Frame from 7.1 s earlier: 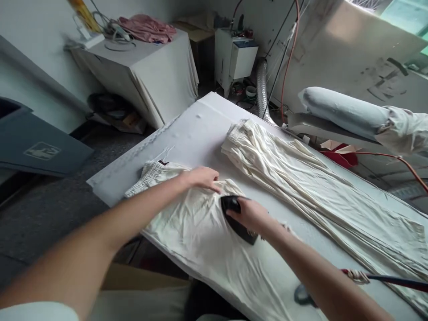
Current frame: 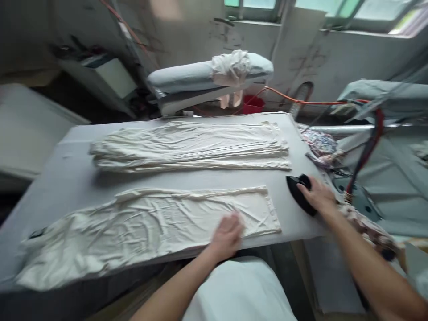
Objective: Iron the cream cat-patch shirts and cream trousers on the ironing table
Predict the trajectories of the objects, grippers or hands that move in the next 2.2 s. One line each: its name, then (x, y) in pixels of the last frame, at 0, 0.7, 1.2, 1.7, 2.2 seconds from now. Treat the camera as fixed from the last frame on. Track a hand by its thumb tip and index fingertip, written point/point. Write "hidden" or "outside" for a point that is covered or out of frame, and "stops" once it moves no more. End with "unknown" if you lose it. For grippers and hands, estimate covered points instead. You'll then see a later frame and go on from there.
black steam iron: (302, 193) (247, 200) (138, 226) (89, 232) (80, 263)
cream trousers: (150, 227) (165, 234) (137, 247) (141, 244) (139, 251)
left hand: (253, 247)/(256, 235) (128, 196)/(125, 201) (126, 197)/(118, 206) (21, 280)/(37, 274) (36, 284)/(39, 283)
right hand: (302, 188)/(306, 184) (238, 193)/(248, 198) (119, 232)/(137, 226) (68, 242)/(98, 230) (57, 277)/(93, 259)

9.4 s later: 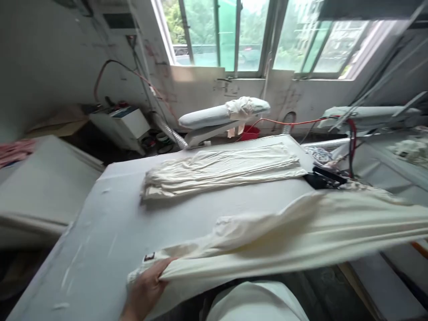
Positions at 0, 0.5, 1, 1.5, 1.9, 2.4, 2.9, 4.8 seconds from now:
black steam iron: (325, 178) (325, 178) (319, 175) (321, 237) (295, 193) (207, 224) (193, 224) hidden
cream trousers: (281, 236) (192, 207) (227, 217) (225, 224) (244, 229) (212, 242) (192, 253) outside

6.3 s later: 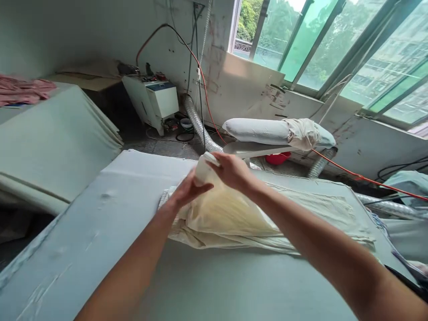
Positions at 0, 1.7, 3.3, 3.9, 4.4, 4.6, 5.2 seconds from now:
black steam iron: (409, 284) (409, 284) (409, 284) (409, 284) (413, 287) (417, 302) (354, 288)
cream trousers: (244, 212) (218, 304) outside (189, 264) (190, 303) outside outside
left hand: (214, 187)/(209, 172) outside outside unknown
right hand: (207, 165)/(206, 161) outside unknown

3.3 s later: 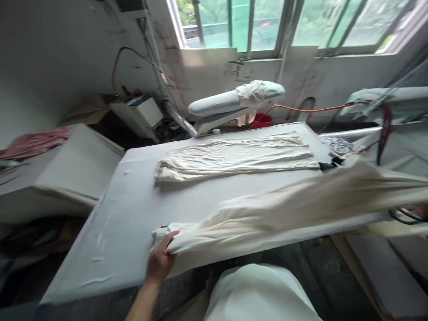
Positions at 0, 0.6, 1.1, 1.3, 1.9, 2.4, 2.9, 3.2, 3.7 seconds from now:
black steam iron: (330, 165) (330, 165) (336, 171) (337, 178) (293, 184) (239, 212) (196, 190) (168, 251) (199, 212)
cream trousers: (281, 214) (211, 196) (221, 203) (225, 205) (220, 217) (215, 226) (207, 219) (192, 233) (212, 225)

